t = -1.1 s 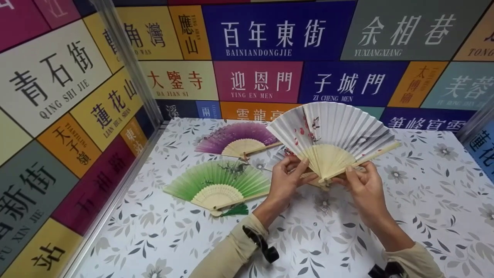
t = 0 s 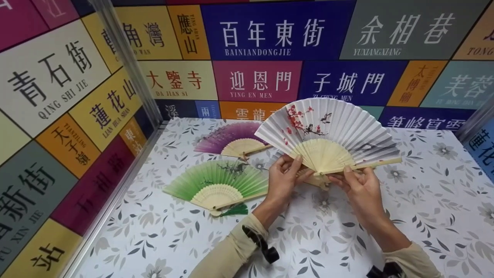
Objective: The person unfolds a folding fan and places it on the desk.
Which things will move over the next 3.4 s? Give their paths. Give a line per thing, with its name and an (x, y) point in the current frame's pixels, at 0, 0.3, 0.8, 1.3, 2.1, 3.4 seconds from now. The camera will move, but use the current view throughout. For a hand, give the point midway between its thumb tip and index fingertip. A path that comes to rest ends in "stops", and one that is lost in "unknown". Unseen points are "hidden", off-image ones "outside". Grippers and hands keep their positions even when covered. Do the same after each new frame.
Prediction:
white folding fan with red blossoms: (326, 139) (324, 138) (321, 138) (319, 142) (316, 164) (327, 224)
left hand: (305, 154) (303, 154) (300, 154) (297, 156) (291, 183) (302, 241)
right hand: (350, 160) (349, 161) (346, 165) (346, 166) (341, 194) (346, 251)

